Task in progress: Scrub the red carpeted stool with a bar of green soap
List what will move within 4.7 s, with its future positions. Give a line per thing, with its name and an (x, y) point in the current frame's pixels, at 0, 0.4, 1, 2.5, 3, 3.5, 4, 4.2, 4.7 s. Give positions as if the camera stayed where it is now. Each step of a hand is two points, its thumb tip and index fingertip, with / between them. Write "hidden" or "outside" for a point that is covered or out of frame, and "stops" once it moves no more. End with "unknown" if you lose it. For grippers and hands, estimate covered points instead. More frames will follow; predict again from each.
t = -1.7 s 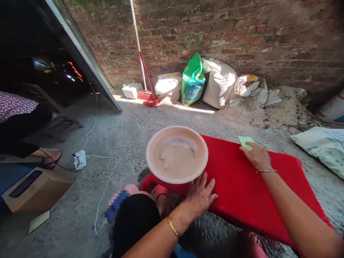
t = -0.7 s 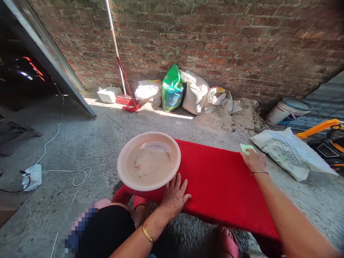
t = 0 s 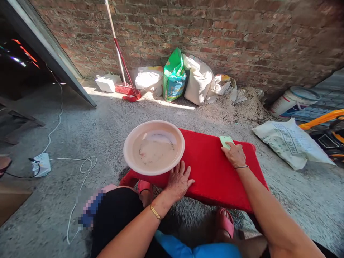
light green soap bar: (227, 143) (252, 149) (211, 131) (200, 170) (197, 163) (198, 136) (195, 135) (201, 137) (193, 146)
left hand: (193, 180)/(190, 167) (190, 175)/(191, 163) (194, 179)/(194, 169) (198, 164)/(198, 166) (198, 170)/(197, 159) (205, 142)/(199, 136) (201, 139)/(195, 134) (208, 143)/(202, 137) (198, 154)/(192, 144)
right hand: (224, 147)/(227, 142) (243, 151)/(247, 147) (210, 136)/(211, 133) (253, 177)/(254, 171) (253, 182)/(253, 174) stops

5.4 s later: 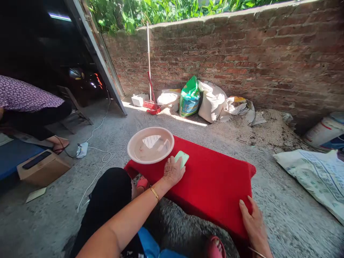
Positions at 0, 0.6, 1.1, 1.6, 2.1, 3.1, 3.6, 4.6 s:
light green soap bar: (181, 160) (184, 165) (204, 190) (171, 175) (168, 175) (163, 186) (186, 176) (212, 178)
left hand: (183, 166)/(181, 156) (186, 175)/(184, 164) (201, 200)/(200, 184) (173, 184)/(171, 172) (170, 184)/(168, 171) (167, 197)/(158, 177) (187, 187)/(186, 172) (213, 190)/(212, 175)

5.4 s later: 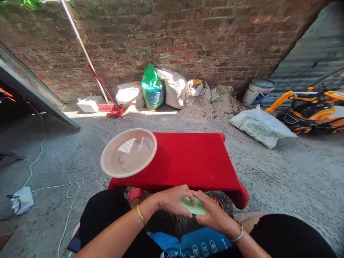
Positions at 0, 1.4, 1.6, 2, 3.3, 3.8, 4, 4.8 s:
light green soap bar: (193, 206) (242, 190) (229, 189) (208, 189) (196, 167) (240, 166) (192, 162) (183, 156)
left hand: (193, 215)/(196, 204) (174, 169)/(174, 161) (174, 169)/(174, 161) stops
right hand: (195, 214)/(188, 191) (236, 194)/(247, 186) (223, 194)/(239, 186) (208, 193)/(214, 181) (194, 175)/(196, 165) (233, 170)/(239, 165) (190, 169)/(192, 160) (182, 163)/(183, 156)

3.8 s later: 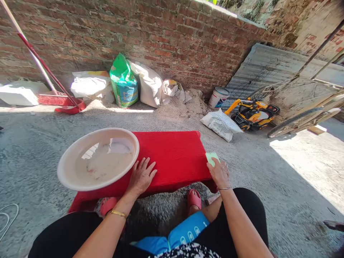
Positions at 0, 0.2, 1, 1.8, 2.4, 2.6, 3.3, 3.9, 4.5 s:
light green soap bar: (213, 159) (173, 161) (165, 157) (162, 154) (175, 148) (171, 147) (158, 146) (162, 144) (199, 138)
right hand: (208, 163)/(212, 158) (172, 168)/(173, 160) (164, 164)/(165, 157) (164, 161)/(164, 153) (176, 156)/(177, 148) (173, 153)/(174, 147) (160, 152)/(161, 147) (162, 150)/(164, 144) (194, 141)/(197, 138)

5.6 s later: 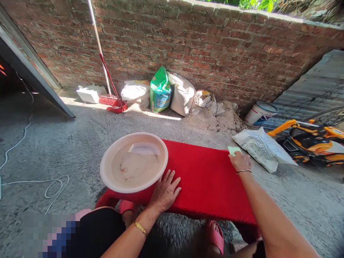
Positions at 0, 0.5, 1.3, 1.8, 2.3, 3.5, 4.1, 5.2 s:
light green soap bar: (235, 152) (166, 138) (198, 142) (202, 148) (197, 155) (199, 155) (220, 151) (231, 152)
right hand: (227, 153)/(231, 152) (166, 141)/(168, 139) (196, 148)/(199, 144) (200, 153)/(203, 149) (196, 162)/(199, 157) (198, 162)/(200, 156) (217, 157)/(221, 153) (229, 157)/(231, 153)

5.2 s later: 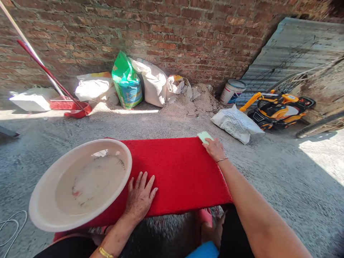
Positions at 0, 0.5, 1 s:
light green soap bar: (205, 138) (195, 148) hidden
right hand: (203, 144)/(205, 140) (195, 155)/(196, 148) unknown

